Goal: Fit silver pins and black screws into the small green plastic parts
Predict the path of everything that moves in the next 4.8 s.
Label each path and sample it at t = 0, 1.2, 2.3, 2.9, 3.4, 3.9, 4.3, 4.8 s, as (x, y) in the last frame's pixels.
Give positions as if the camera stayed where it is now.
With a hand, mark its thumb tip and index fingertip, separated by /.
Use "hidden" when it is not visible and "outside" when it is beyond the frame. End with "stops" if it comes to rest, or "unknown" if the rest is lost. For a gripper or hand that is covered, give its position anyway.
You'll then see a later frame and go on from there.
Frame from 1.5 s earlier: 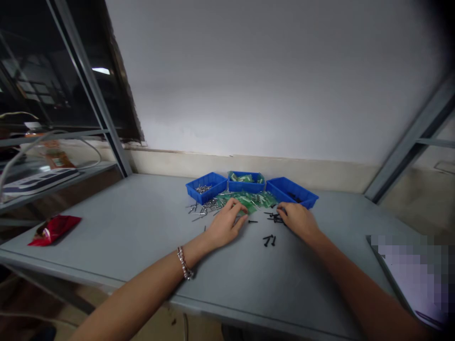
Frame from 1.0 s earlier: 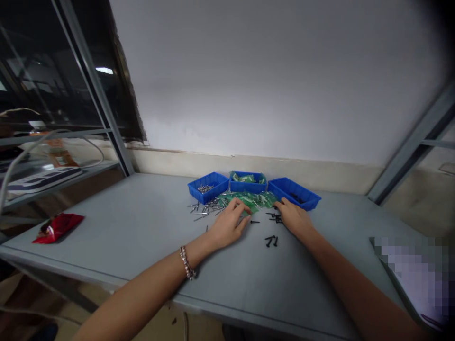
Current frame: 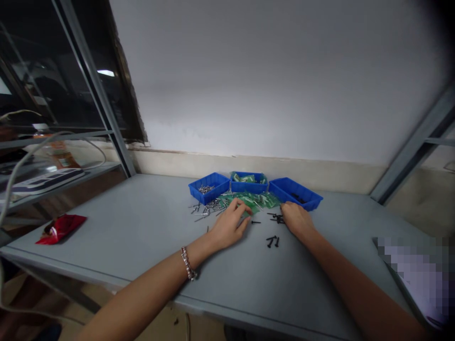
black screw: hidden (255, 219) (254, 217) (256, 218) (255, 216) (306, 181) (296, 199) hidden
left hand: (249, 219)/(253, 215) (253, 221)/(251, 229) (252, 216)/(252, 220) (254, 219)/(252, 217) (252, 216)/(251, 217) (249, 214)/(249, 208) stops
right hand: (288, 211)/(283, 214) (259, 226)/(255, 216) (255, 217)/(257, 222) (258, 215)/(259, 222) (257, 214)/(258, 222) (308, 187)/(306, 184) (295, 201)/(294, 201) (290, 220)/(285, 222)

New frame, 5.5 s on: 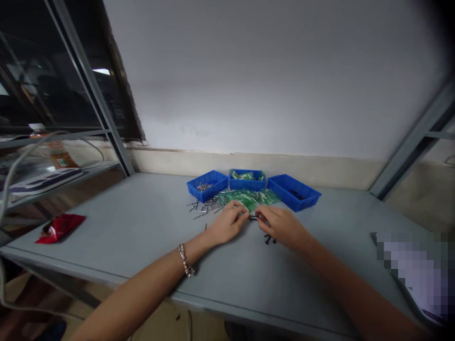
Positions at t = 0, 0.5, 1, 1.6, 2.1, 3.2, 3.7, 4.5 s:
left hand: (249, 214)/(249, 219) (250, 214)/(249, 217) (251, 219)/(250, 213) (248, 215)/(249, 214) (250, 216)/(250, 215) (250, 215)/(250, 217) (249, 213)/(249, 212) (247, 213)/(248, 209)
right hand: (260, 218)/(257, 218) (256, 218)/(253, 212) (255, 213)/(257, 221) (254, 213)/(254, 219) (254, 215)/(255, 218) (253, 215)/(253, 216) (257, 212)/(256, 216) (291, 194)/(291, 190)

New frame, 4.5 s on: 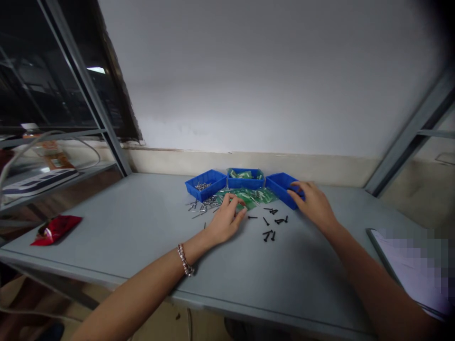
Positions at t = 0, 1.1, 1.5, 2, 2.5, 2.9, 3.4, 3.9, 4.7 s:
left hand: (245, 211)/(247, 207) (247, 212)/(245, 219) (247, 216)/(246, 212) (248, 216)/(247, 210) (247, 213)/(248, 213) stops
right hand: (288, 192)/(289, 188) (252, 215)/(249, 216) (253, 215)/(247, 212) (253, 215)/(249, 217) (252, 212)/(253, 220) (253, 212)/(254, 217) (253, 210)/(255, 219) (252, 210)/(253, 218) (251, 213)/(254, 220)

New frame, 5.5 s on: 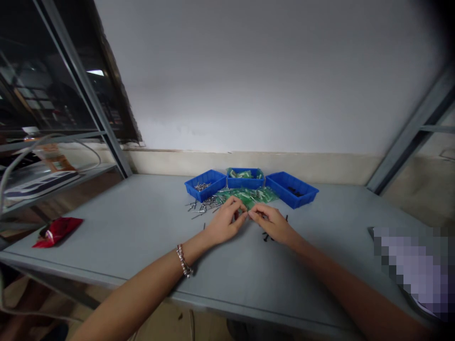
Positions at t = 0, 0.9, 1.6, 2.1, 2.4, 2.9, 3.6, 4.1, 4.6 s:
black screw: (249, 211) (283, 187) hidden hidden hidden hidden hidden hidden hidden
black screw: hidden (266, 221) (266, 221) (258, 220) (259, 220) (262, 221) (252, 217) (250, 216) (249, 213)
left hand: (248, 214)/(248, 215) (243, 217)/(247, 210) (243, 219)/(247, 214) (241, 221)/(249, 216) (242, 224)/(249, 217) (242, 222)/(250, 218) (245, 220)/(247, 215) (247, 218)/(247, 218) (245, 214)/(245, 214)
right hand: (250, 212)/(253, 221) (284, 187)/(281, 188) (272, 217)/(272, 218) (258, 216)/(266, 218) (261, 218)/(264, 219) (269, 224)/(267, 224) (257, 218)/(255, 219) (256, 218)/(253, 217) (253, 214)/(252, 215)

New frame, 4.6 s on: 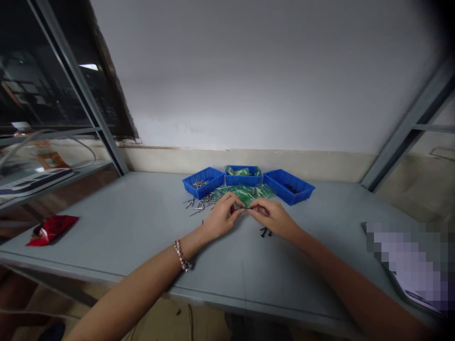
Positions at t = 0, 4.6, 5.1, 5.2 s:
left hand: (243, 210)/(243, 210) (240, 185)/(239, 179) (248, 208)/(251, 208) (248, 209)/(251, 210)
right hand: (251, 211)/(250, 211) (287, 217)/(281, 214) (279, 203)/(275, 205) (280, 206)/(276, 208)

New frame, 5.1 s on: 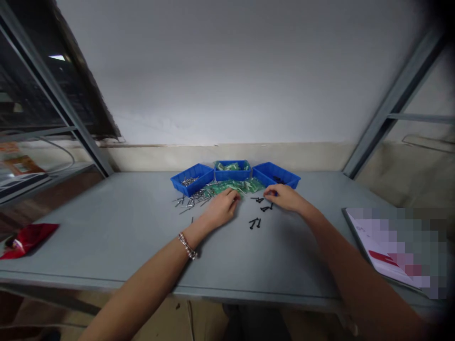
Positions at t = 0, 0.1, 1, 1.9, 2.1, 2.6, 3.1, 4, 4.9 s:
black screw: hidden hidden (260, 199) (252, 192) (246, 199) stops
left hand: (236, 203)/(240, 202) (237, 204)/(240, 204) (242, 211)/(247, 210) (243, 204)/(244, 204) (242, 203)/(243, 202) (244, 204)/(243, 200) (243, 201)/(243, 204) (244, 203)/(243, 201) (241, 202)/(241, 200)
right hand: (267, 195)/(263, 198) (267, 199)/(264, 201) (263, 202)/(258, 202) (250, 194)/(250, 196) (248, 193)/(252, 207) (247, 198)/(250, 204) (247, 203)/(246, 203) (248, 201)/(246, 202) (247, 197)/(250, 202)

